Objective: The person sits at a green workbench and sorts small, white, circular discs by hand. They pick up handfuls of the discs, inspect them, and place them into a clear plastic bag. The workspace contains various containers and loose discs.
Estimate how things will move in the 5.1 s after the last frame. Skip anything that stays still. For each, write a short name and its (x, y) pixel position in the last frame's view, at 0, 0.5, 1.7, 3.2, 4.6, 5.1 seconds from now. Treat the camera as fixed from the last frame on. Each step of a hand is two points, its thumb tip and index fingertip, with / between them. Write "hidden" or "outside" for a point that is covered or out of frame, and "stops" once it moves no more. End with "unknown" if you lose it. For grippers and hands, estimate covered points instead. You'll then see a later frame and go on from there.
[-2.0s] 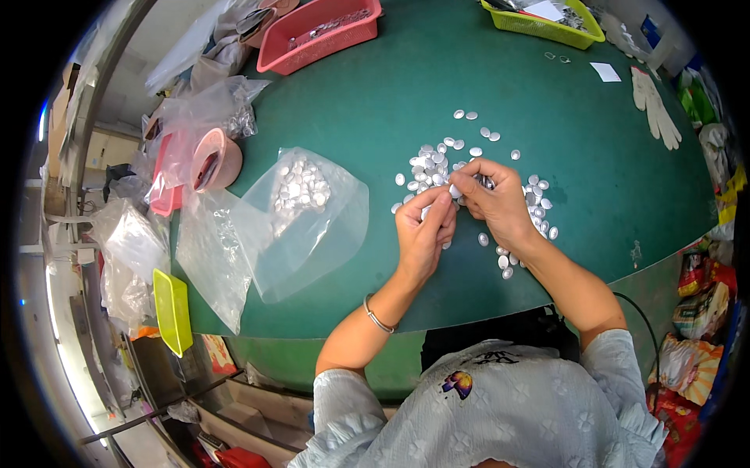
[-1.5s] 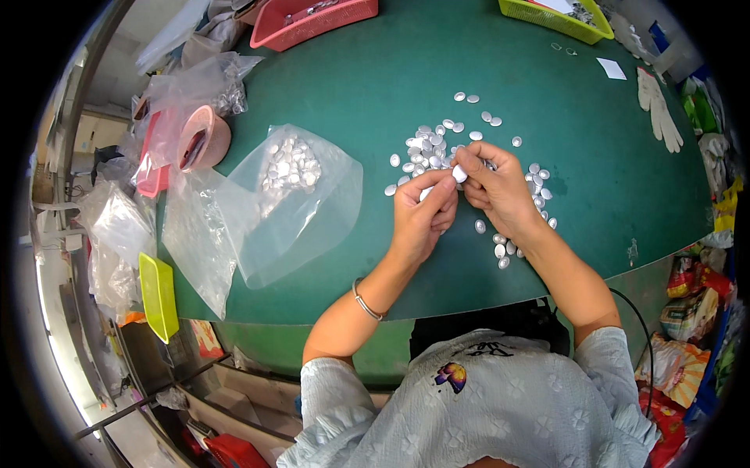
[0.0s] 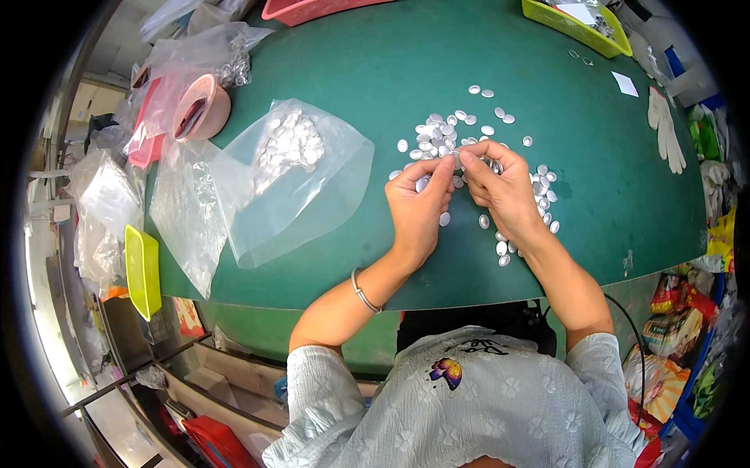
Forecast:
left hand: (447, 161)/(454, 167) (444, 157)/(451, 167) (459, 162)/(459, 156) (465, 169)/(459, 164) (434, 156)/(451, 163) (465, 172)/(459, 158)
right hand: (464, 157)/(458, 157) (472, 143)/(453, 155) (503, 132)/(462, 127) (499, 137)/(457, 127) (505, 136)/(468, 125) (503, 136)/(458, 128)

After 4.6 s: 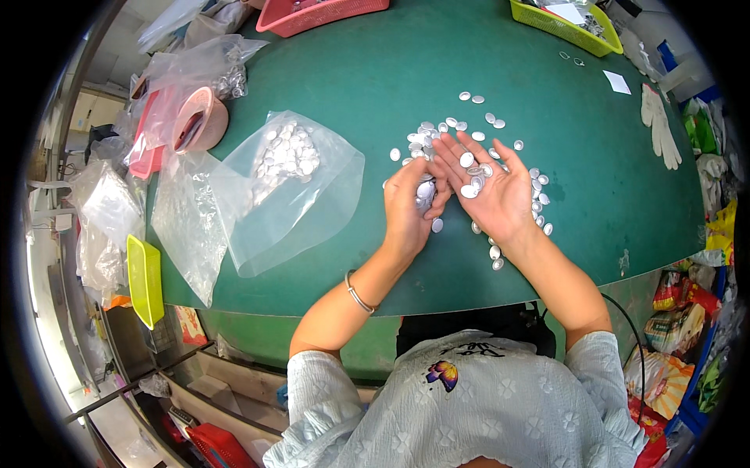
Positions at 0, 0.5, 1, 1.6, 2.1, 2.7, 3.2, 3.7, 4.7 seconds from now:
handful of white discs: (425, 194) (427, 187) (426, 187) (425, 185) (416, 192) (441, 194) (443, 194) (442, 193) (437, 191)
left hand: (425, 164)/(442, 170) (456, 178)/(450, 165) (453, 176)/(449, 169) (451, 171)/(449, 168) (414, 161)/(429, 166) (470, 192)/(467, 182) (472, 192)/(465, 176) (448, 171)/(458, 180) (462, 184)/(464, 182)
right hand: (495, 141)/(458, 132) (493, 142)/(447, 136) (488, 146)/(441, 142) (485, 148)/(445, 143) (490, 144)/(450, 136) (500, 137)/(461, 129) (494, 140)/(454, 134) (495, 141)/(457, 133) (487, 145)/(447, 141)

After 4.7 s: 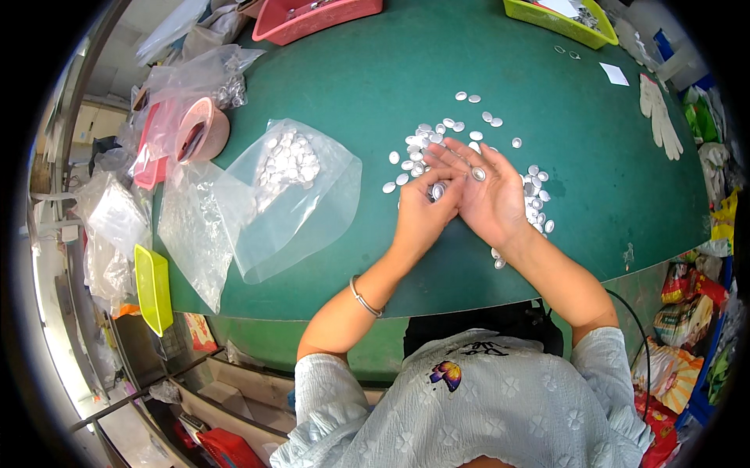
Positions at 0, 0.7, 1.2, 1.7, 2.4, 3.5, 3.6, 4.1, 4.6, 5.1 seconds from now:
handful of white discs: (437, 192) (440, 193) (444, 200) (419, 197) (272, 173) hidden hidden hidden hidden hidden
loose pile of white discs: (465, 149) (465, 149) (465, 149) (465, 149) (465, 149) (503, 201) (498, 203) (477, 212) (489, 223) (484, 225)
left hand: (462, 184)/(464, 182) (468, 183)/(464, 185) (448, 172)/(460, 182) (414, 171)/(425, 166) (252, 165)/(253, 148) (471, 193)/(468, 163) (477, 210)/(480, 179) (471, 237)/(483, 209) (478, 213)/(484, 183) (487, 168)/(476, 138)
right hand: (485, 144)/(445, 142) (467, 154)/(429, 153) (476, 146)/(428, 150) (485, 125)/(446, 131) (466, 116)/(435, 125) (512, 265)/(511, 186) (502, 262)/(502, 188) (481, 201)/(481, 182) (504, 131)/(503, 136) (510, 130)/(497, 123)

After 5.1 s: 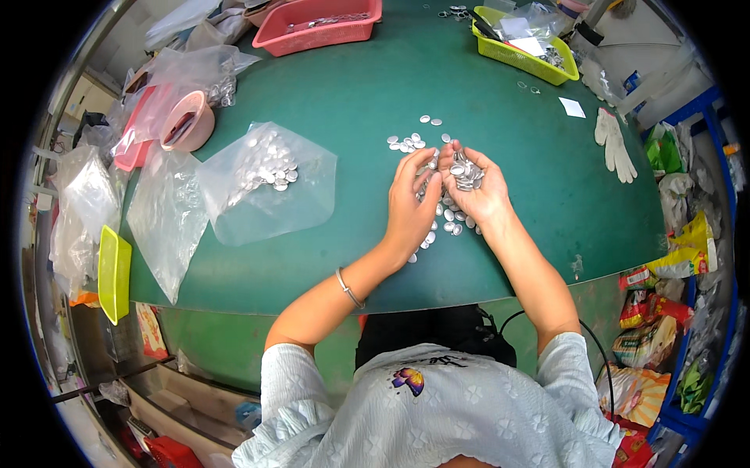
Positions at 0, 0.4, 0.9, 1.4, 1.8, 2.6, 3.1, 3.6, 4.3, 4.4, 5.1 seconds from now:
large handful of white discs: (465, 173) (453, 177) (449, 183) (438, 184) (440, 191) (441, 190) (448, 185) stops
left hand: (441, 178)/(433, 151) (452, 209)/(450, 183) (430, 187)/(434, 176) (447, 208)/(452, 187) (412, 176)/(418, 174) (403, 174)/(410, 160) (421, 182)/(421, 175) (434, 195)/(434, 180) (429, 192)/(428, 178) (429, 192)/(427, 179) (434, 192)/(435, 178)
right hand: (466, 150)/(454, 143) (460, 155)/(437, 144) (456, 160)/(433, 153) (450, 162)/(418, 161) (454, 163)/(424, 160) (455, 163)/(429, 160) (464, 155)/(436, 153) stops

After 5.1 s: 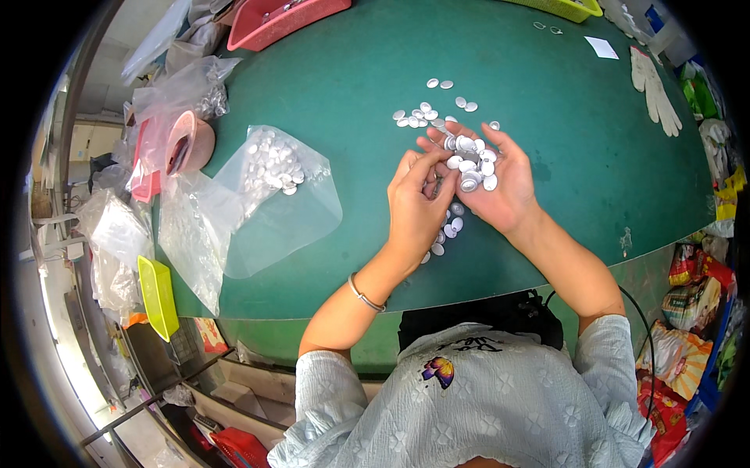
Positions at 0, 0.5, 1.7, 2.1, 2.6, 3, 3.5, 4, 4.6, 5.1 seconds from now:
left hand: (455, 172)/(452, 157) (431, 161)/(437, 165) (446, 165)/(449, 165) (445, 169)/(448, 163) (469, 188)/(462, 177) (455, 170)/(456, 166) (447, 178)/(448, 175) (455, 177)/(452, 169) (436, 164)/(441, 162) (423, 159)/(431, 168)

